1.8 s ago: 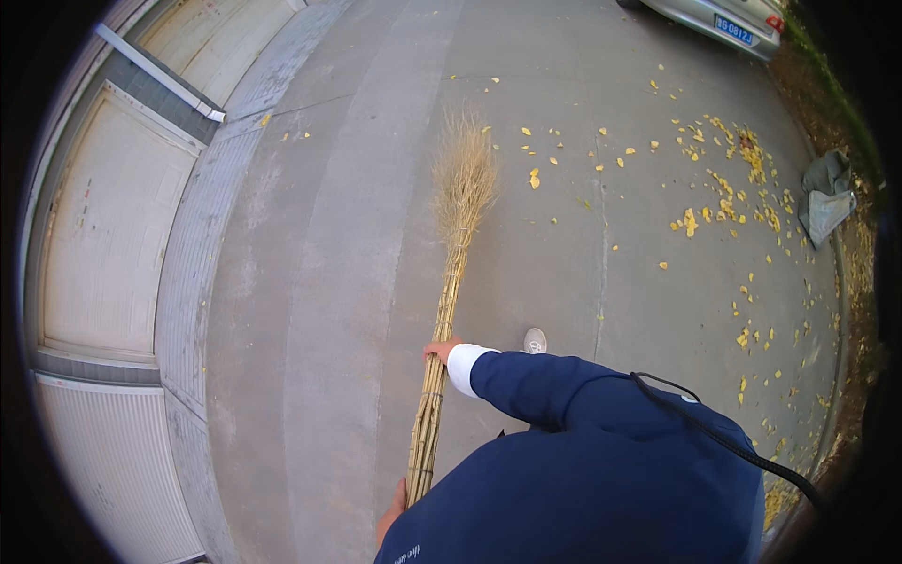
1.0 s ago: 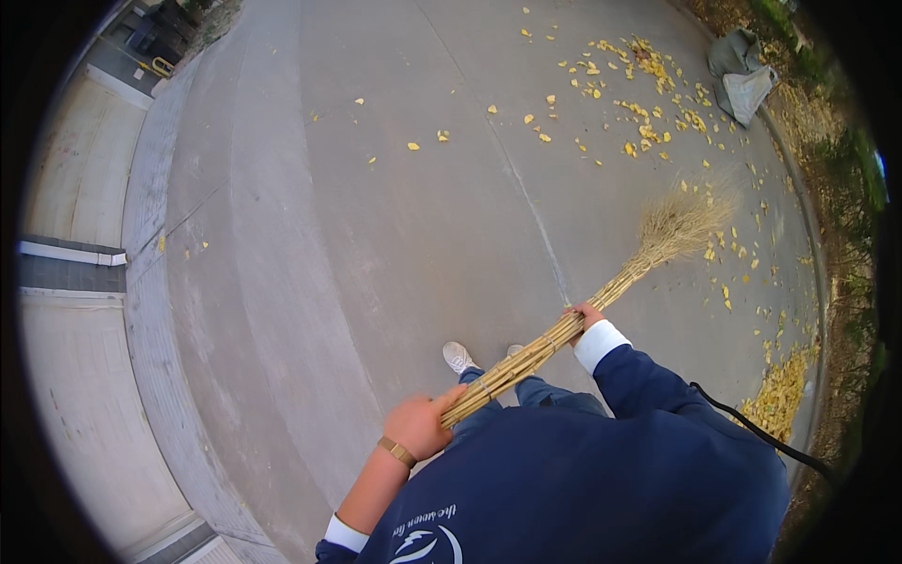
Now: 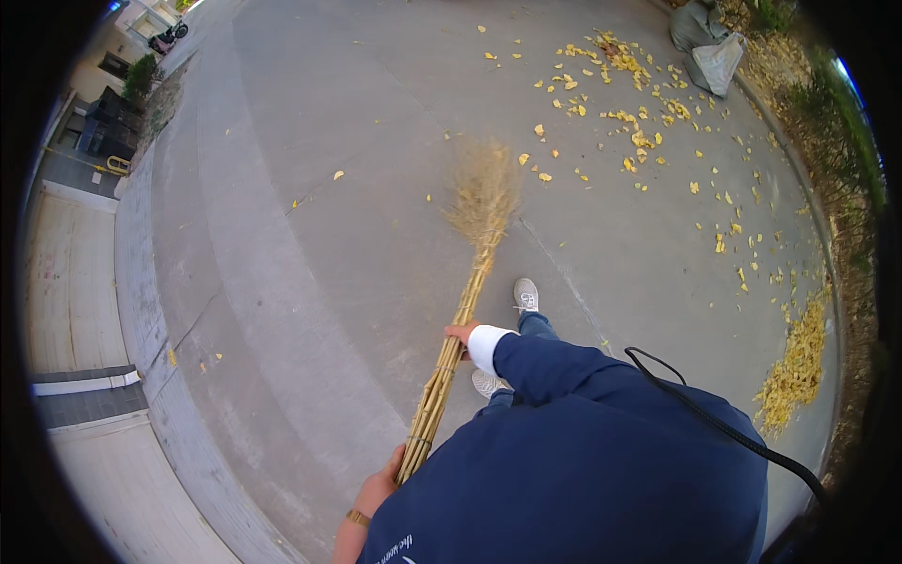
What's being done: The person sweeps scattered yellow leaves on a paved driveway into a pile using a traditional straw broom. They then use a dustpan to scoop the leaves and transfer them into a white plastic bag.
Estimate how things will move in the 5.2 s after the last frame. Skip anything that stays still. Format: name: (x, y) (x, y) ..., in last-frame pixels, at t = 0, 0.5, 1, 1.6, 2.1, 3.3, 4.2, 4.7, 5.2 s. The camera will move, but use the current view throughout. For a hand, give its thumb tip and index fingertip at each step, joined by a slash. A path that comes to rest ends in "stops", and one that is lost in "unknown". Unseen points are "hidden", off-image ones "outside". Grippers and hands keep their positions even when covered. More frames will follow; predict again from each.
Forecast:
long bamboo straw broom: (468, 303) (604, 195) (368, 176) (341, 164) (609, 102) (540, 7) (661, 23) (666, 28) outside
left hand: (420, 474)/(404, 441) (478, 263)/(499, 226) (355, 347)/(338, 328) (329, 218)/(325, 216) (534, 72)/(540, 70) outside outside outside outside
right hand: (447, 330)/(451, 334) (589, 207)/(583, 211) (363, 254)/(366, 261) (337, 214)/(344, 220) (598, 133)/(593, 138) (514, 26)/(510, 31) (647, 41)/(644, 44) (646, 32)/(642, 33) outside/(525, 4)

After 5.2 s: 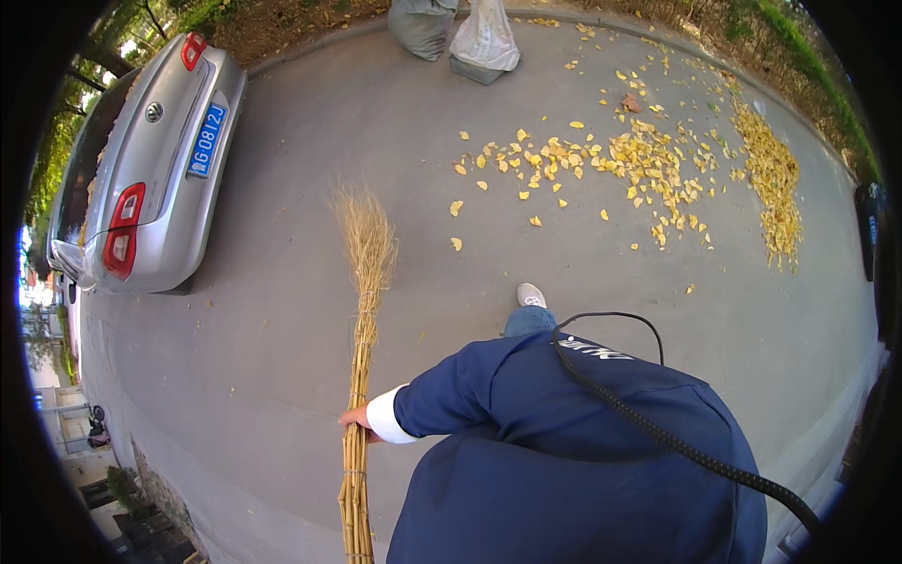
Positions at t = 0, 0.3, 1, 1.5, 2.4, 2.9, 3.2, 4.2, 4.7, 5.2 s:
long bamboo straw broom: (359, 374) (456, 342) (590, 174) (547, 113) outside outside outside outside outside outside
left hand: outside (415, 528)/(391, 516) (505, 392)/(480, 369) (503, 148)/(484, 128) outside outside outside outside outside outside
right hand: (343, 419)/(348, 422) (430, 354)/(432, 361) (542, 190)/(539, 199) (521, 138)/(521, 145) outside outside outside outside outside outside

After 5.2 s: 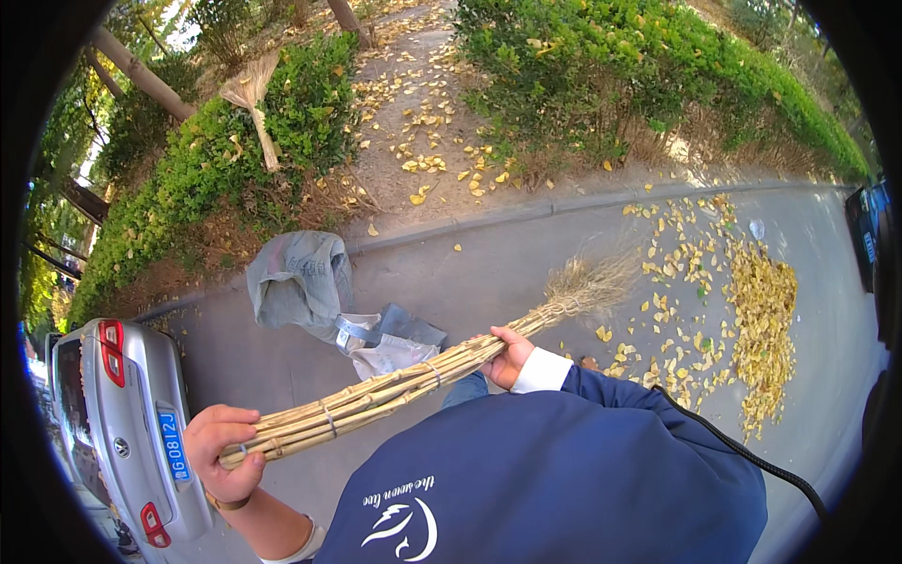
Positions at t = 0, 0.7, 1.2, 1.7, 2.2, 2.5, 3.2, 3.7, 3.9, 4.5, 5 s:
long bamboo straw broom: (472, 355) (333, 171) (353, 68) (357, 62) (377, 32) (357, 34) (335, 13) (317, 21) (316, 13) (354, 11) (300, 4)
left hand: (268, 455)/(249, 435) (229, 185)/(226, 168) (323, 71)/(313, 67) (316, 33)/(312, 30) (324, 19)/(320, 17) (314, 13)/(311, 13) outside outside outside outside outside
right hand: (494, 329)/(484, 334) (356, 188)/(348, 195) (355, 82)/(355, 90) (360, 92)/(359, 97) (398, 51)/(397, 58) (369, 59)/(368, 66) (338, 47)/(339, 51) (311, 57)/(312, 61) (310, 43)/(311, 48) (367, 30)/(366, 36) (292, 27)/(291, 32)

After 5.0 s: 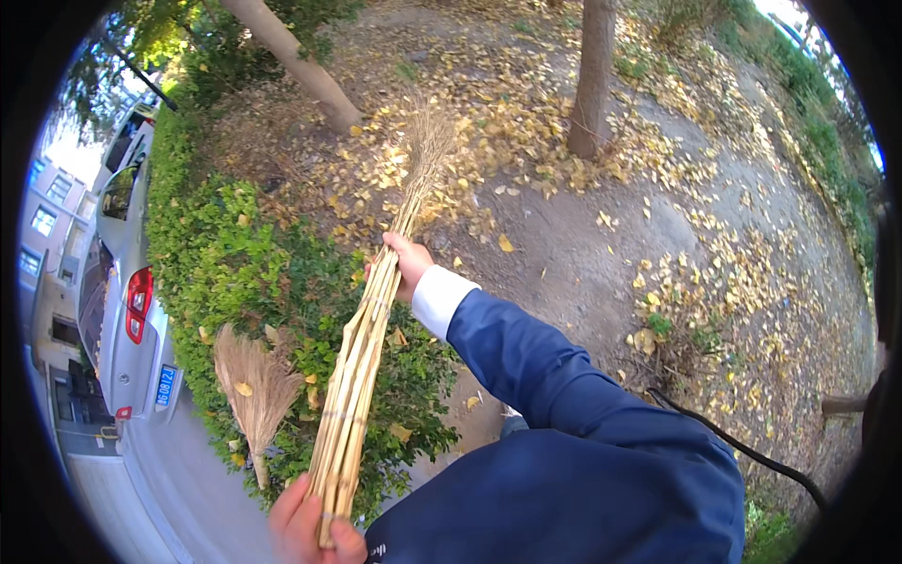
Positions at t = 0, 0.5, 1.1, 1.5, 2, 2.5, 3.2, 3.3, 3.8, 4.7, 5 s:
long bamboo straw broom: (381, 282) (323, 385) outside outside outside outside outside outside outside outside outside
left hand: (335, 511)/(317, 486) outside/(290, 558) outside outside outside outside outside outside outside outside outside
right hand: (390, 235)/(383, 247) (342, 315)/(340, 322) outside outside outside outside outside outside outside outside outside

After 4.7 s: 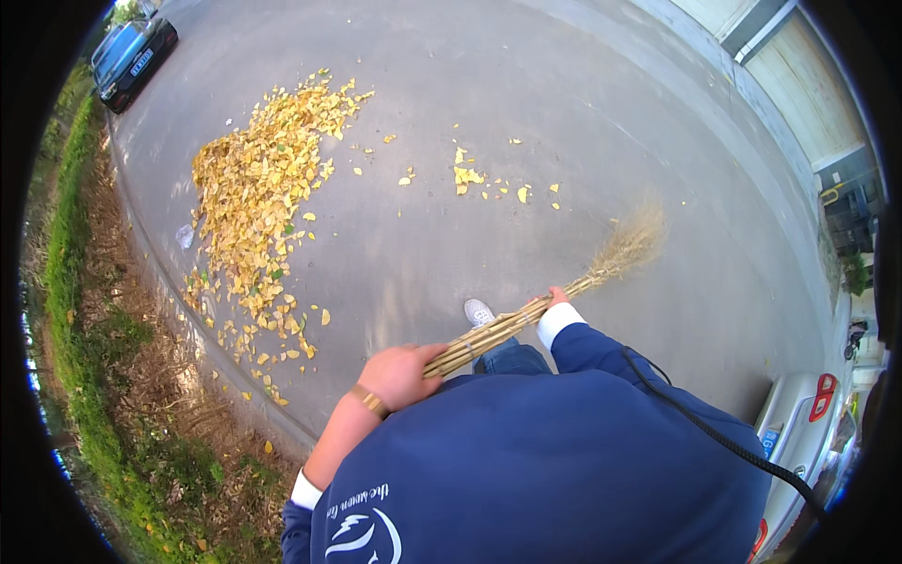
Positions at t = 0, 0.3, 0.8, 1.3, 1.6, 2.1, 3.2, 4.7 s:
long bamboo straw broom: (543, 306) (492, 257) (330, 231) (306, 230) (244, 239) (291, 398) (285, 313) (195, 388)
left hand: (437, 379)/(442, 350) (410, 334)/(404, 308) (315, 398)/(285, 370) (237, 354)/(226, 334) (278, 421)/(243, 404) (425, 411)/(406, 448) (419, 432)/(403, 451) (212, 474)/(200, 479)
right hand: (548, 285)/(538, 293) (492, 260)/(485, 270) (329, 244)/(335, 254) (329, 252)/(331, 261) (263, 230)/(269, 238) (318, 411)/(323, 409) (301, 319)/(312, 319) (221, 391)/(228, 395)

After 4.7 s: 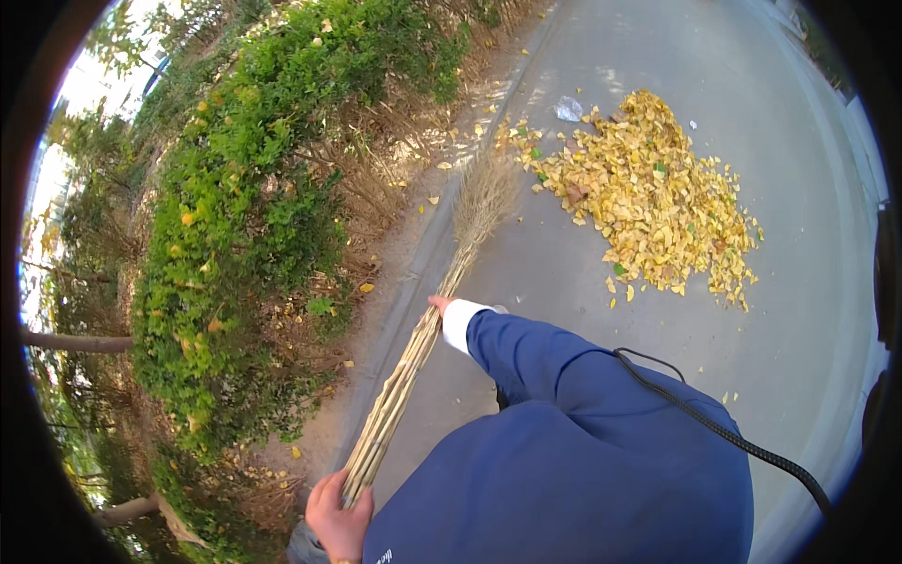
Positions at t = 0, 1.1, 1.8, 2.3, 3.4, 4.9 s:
long bamboo straw broom: (434, 313) (420, 127) (454, 77) outside (232, 83) hidden
left hand: (366, 492)/(345, 475) (223, 176)/(225, 161) (281, 108)/(286, 88) (210, 182)/(190, 159) (420, 323)/(417, 318) outside
right hand: (431, 300)/(429, 307) (425, 141)/(420, 150) (480, 98)/(473, 106) outside (316, 59)/(291, 78) outside

